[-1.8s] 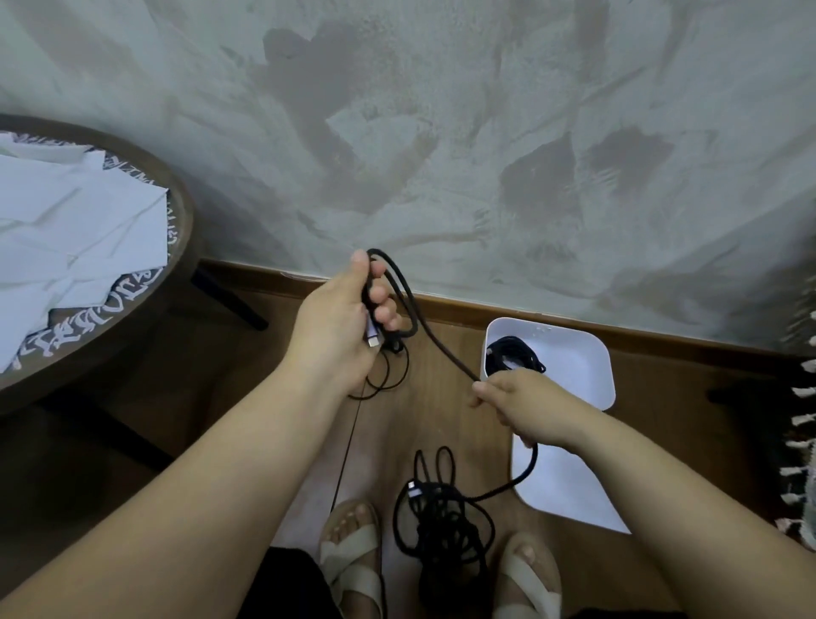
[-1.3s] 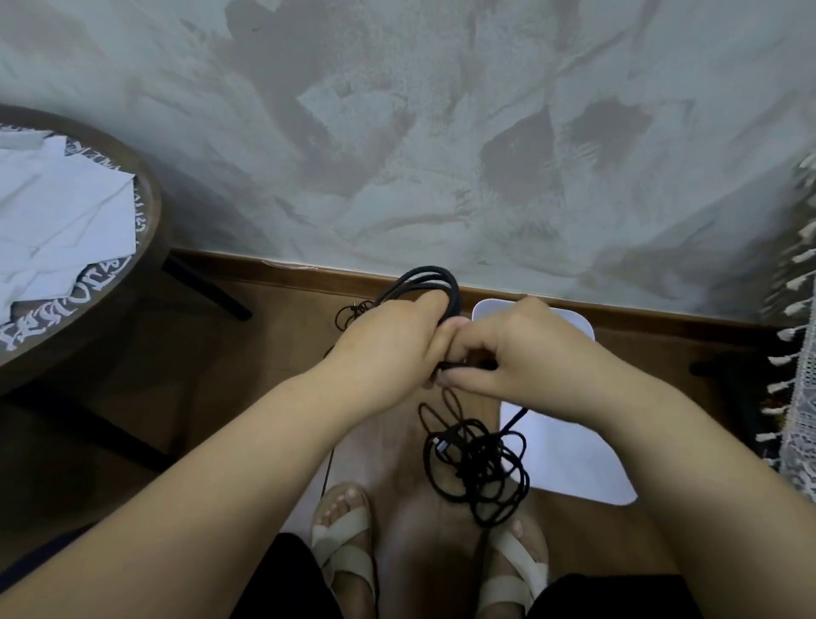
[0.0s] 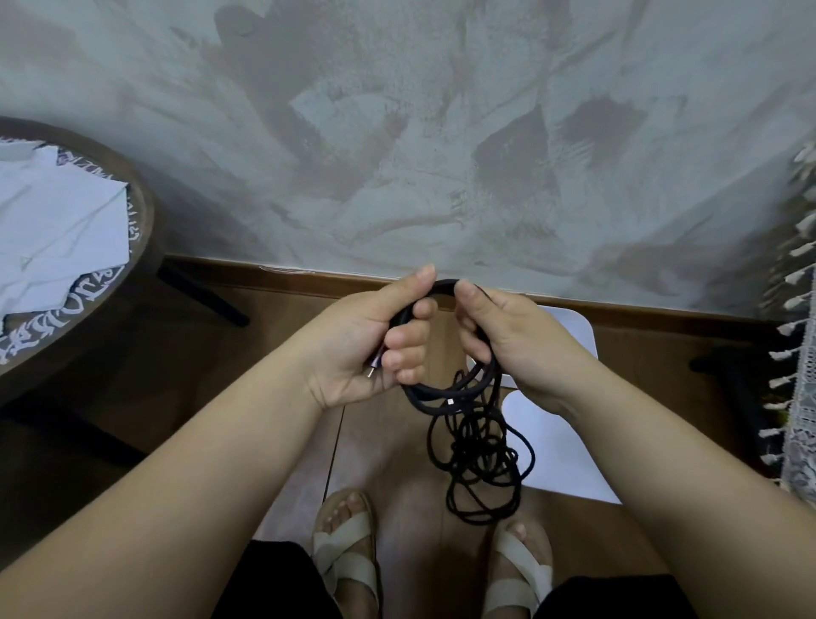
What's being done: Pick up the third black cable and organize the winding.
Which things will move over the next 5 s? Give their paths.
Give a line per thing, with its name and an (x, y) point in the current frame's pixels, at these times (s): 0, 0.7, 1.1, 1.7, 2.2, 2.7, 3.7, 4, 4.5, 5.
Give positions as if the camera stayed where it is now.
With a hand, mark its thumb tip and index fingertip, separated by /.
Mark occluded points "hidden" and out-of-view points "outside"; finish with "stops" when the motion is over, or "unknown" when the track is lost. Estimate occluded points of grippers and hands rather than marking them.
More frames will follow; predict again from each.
long thick black USB cable: (465, 402) (426, 359) (449, 413) (445, 398) (453, 375) (454, 405) (415, 419) (435, 420) (455, 370) (455, 417)
left hand: (431, 265)/(417, 313) (371, 215)/(369, 264) (366, 225)/(366, 267) (472, 317)/(447, 358) (392, 231)/(378, 281) (420, 359)/(385, 383) (435, 357)/(433, 396) (463, 347)/(439, 398) (441, 422)/(433, 444) (352, 250)/(370, 254)
right hand: (460, 283)/(467, 331) (435, 373)/(425, 377) (455, 335)/(446, 364) (449, 437)/(446, 421) (461, 414)/(462, 427) (472, 360)/(487, 373) (445, 385)/(407, 346) (434, 383)/(428, 357) (509, 270)/(517, 298) (435, 317)/(454, 341)

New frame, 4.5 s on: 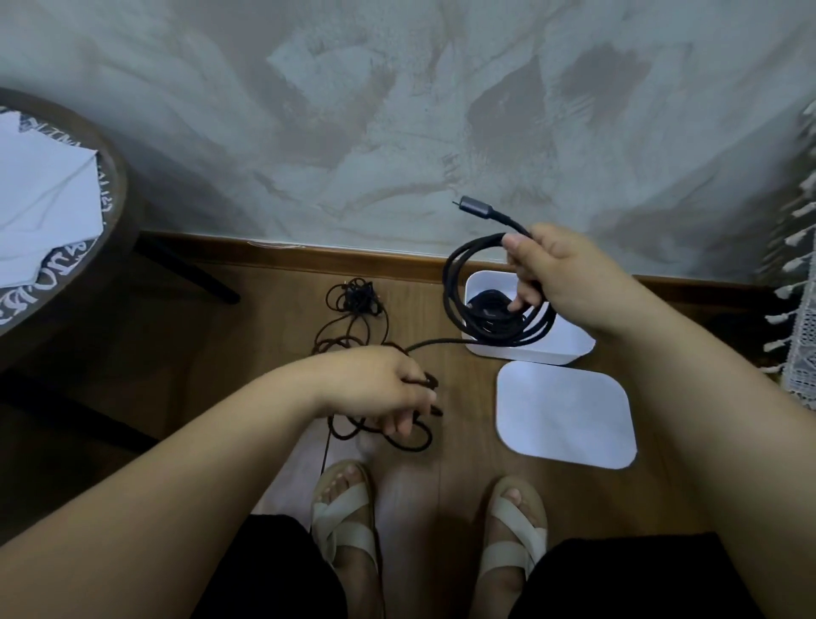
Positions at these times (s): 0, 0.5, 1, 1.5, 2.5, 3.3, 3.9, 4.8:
long thick black USB cable: (446, 338) (447, 385) (454, 401) (434, 306) (463, 371) (410, 326) (441, 333) (454, 352)
left hand: (433, 391)/(426, 414) (335, 213)/(356, 219) (466, 268)/(450, 314) (368, 161)/(367, 215) (472, 305)/(420, 331) (392, 235)/(365, 274) (428, 305)/(406, 336) (451, 310)/(404, 342)
right hand: (502, 233)/(510, 262) (424, 283)/(445, 308) (437, 258)/(446, 267) (442, 359)/(442, 367) (432, 320)/(443, 317) (434, 315)/(434, 329) (457, 294)/(427, 286) (429, 334)/(428, 292)

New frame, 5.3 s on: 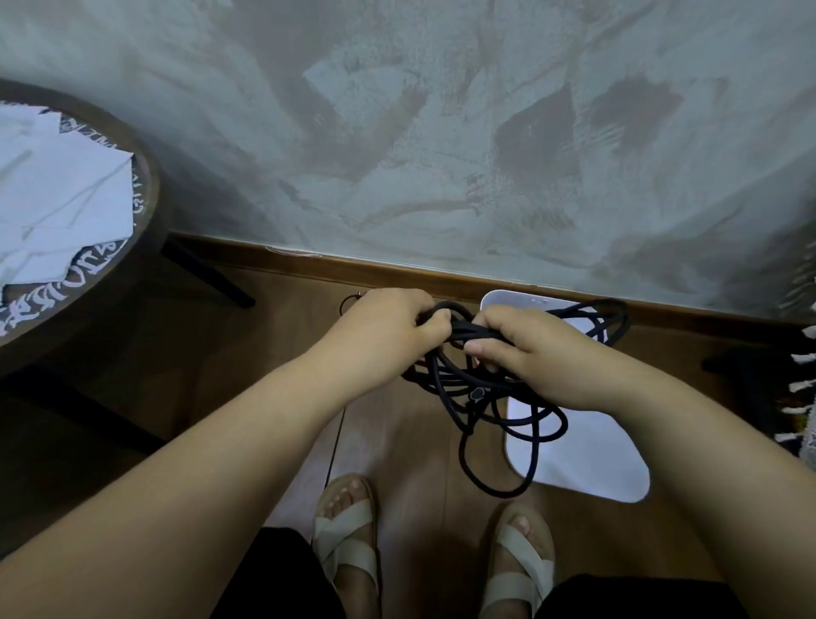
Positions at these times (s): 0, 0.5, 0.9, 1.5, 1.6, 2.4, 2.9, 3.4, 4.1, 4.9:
long thick black USB cable: (491, 380) (491, 341) (489, 361) (470, 385) (458, 376) (418, 340) (416, 346) (434, 354) (453, 356) (458, 350)
left hand: (452, 305)/(442, 336) (412, 341)/(405, 350) (420, 237)/(419, 195) (489, 291)/(443, 331) (476, 286)/(427, 322) (421, 217)/(390, 272) (409, 203)/(383, 258) (419, 270)/(376, 304) (425, 271)/(378, 309) (423, 303)/(401, 336)
right hand: (457, 343)/(472, 355) (552, 238)/(544, 268) (482, 276)/(488, 305) (497, 305)/(462, 315) (507, 339)/(476, 320) (449, 366)/(452, 336) (449, 364)/(433, 347) (469, 350)/(459, 330) (501, 314)/(485, 308) (507, 306)/(484, 298)

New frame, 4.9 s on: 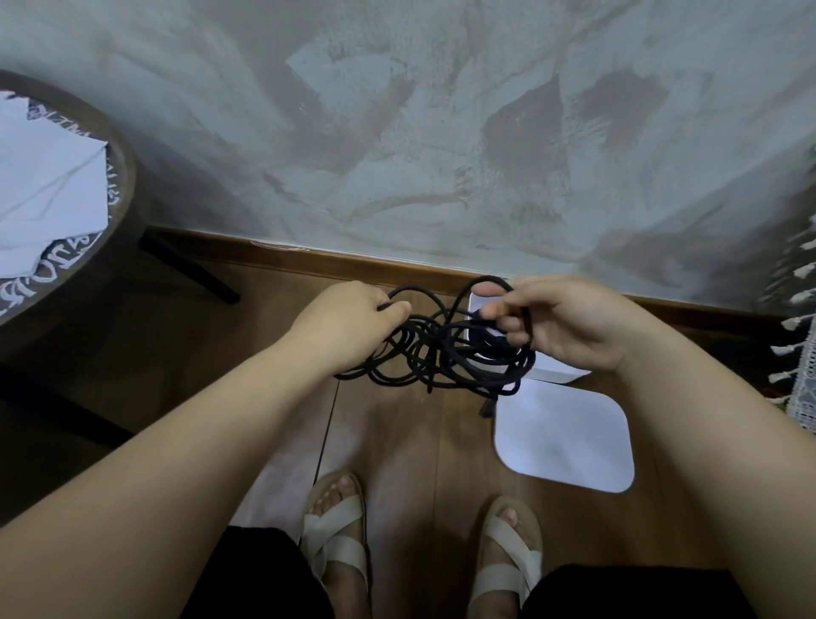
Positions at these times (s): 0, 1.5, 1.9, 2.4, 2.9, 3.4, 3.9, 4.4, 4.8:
long thick black USB cable: (446, 345) (443, 355) (465, 331) (472, 349) (472, 355) (464, 338) (476, 361) (466, 337) (473, 401)
left hand: (410, 297)/(388, 331) (429, 262)/(403, 310) (423, 283)/(400, 324) (455, 291)/(446, 362) (433, 300)/(432, 355) (422, 306)/(430, 354) (441, 301)/(433, 359) (395, 300)/(406, 322) (504, 331)/(473, 259)
right hand: (495, 300)/(472, 293) (455, 349)/(458, 356) (485, 316)/(460, 302) (481, 357)/(448, 365) (489, 315)/(436, 337) (481, 285)/(477, 300) (440, 358)/(434, 345) (501, 272)/(493, 286) (442, 327)/(440, 328)

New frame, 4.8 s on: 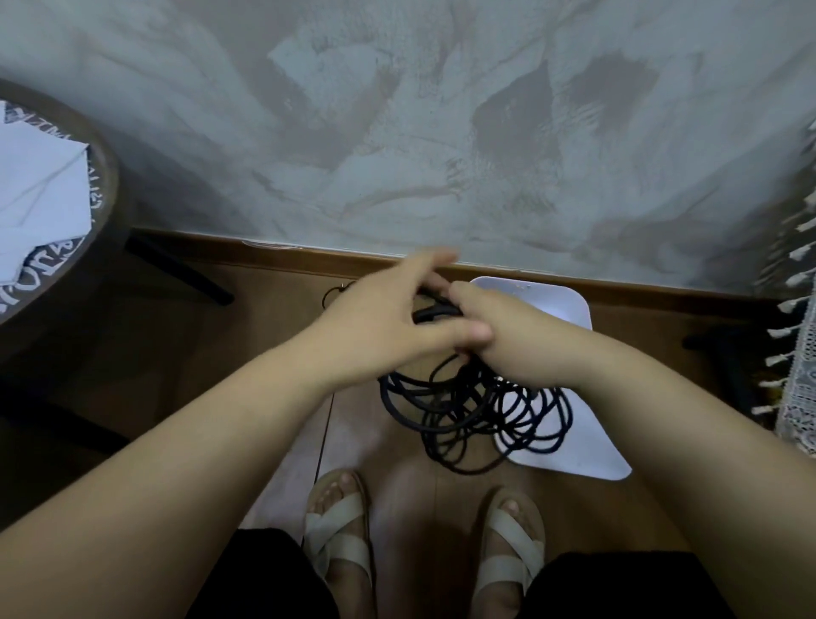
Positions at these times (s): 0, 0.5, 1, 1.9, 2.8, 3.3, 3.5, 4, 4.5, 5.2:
long thick black USB cable: (469, 396) (434, 402) (424, 370) (423, 326) (435, 327) (435, 336) (436, 316) (432, 336) (443, 363) (475, 322)
left hand: (498, 324)/(465, 252) (471, 296)/(448, 339) (424, 237)/(401, 281) (397, 204)/(377, 261) (373, 215)/(361, 265) (415, 270)/(392, 320) (383, 236)/(382, 285) (377, 225)/(386, 267) (439, 292)/(421, 334) (470, 329)/(449, 340)
right hand: (436, 322)/(433, 323) (458, 324)/(447, 315) (454, 370)/(454, 369) (464, 325)/(498, 309) (484, 316)/(494, 298) (494, 306)/(487, 272) (489, 273)/(504, 261) (451, 329)/(458, 294) (449, 311)/(448, 320) (497, 310)/(463, 285)

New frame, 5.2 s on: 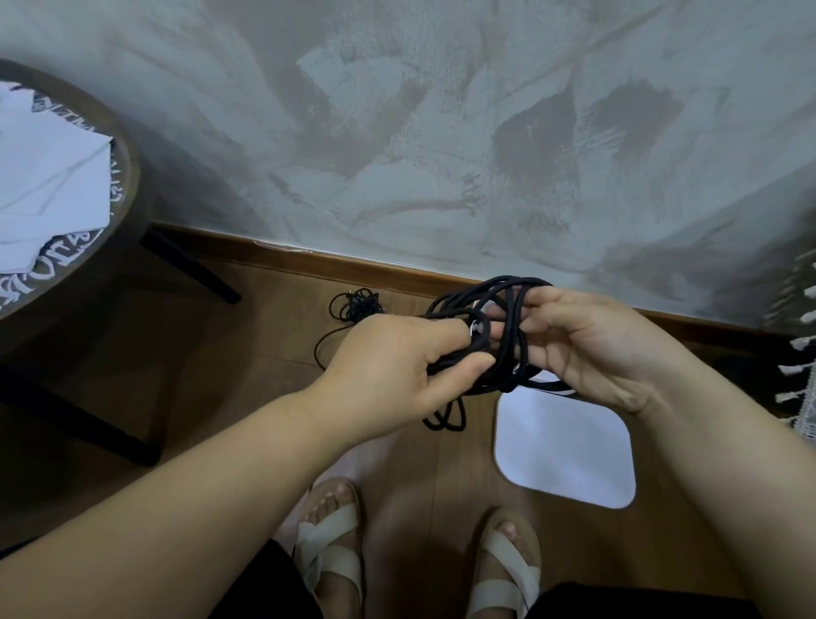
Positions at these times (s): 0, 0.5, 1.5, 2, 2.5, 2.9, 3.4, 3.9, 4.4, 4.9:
long thick black USB cable: (491, 342) (480, 346) (482, 379) (461, 365) (457, 369) (451, 376) (448, 349) (486, 372) (486, 414) (459, 346)
left hand: (488, 349)/(463, 358) (492, 355)/(447, 376) (512, 324)/(459, 356) (465, 305)/(441, 340) (447, 288)/(422, 324) (426, 307)/(408, 345) (424, 341)/(431, 352) (393, 230)/(417, 233) (519, 322)/(499, 327) (434, 178)/(436, 236)
right hand: (513, 330)/(480, 303) (497, 319)/(476, 288) (478, 349)/(484, 361) (456, 338)/(450, 337) (447, 328)/(444, 337) (430, 324)/(430, 339) (529, 251)/(532, 293) (493, 243)/(503, 277) (462, 262)/(480, 283) (453, 399)/(443, 390)

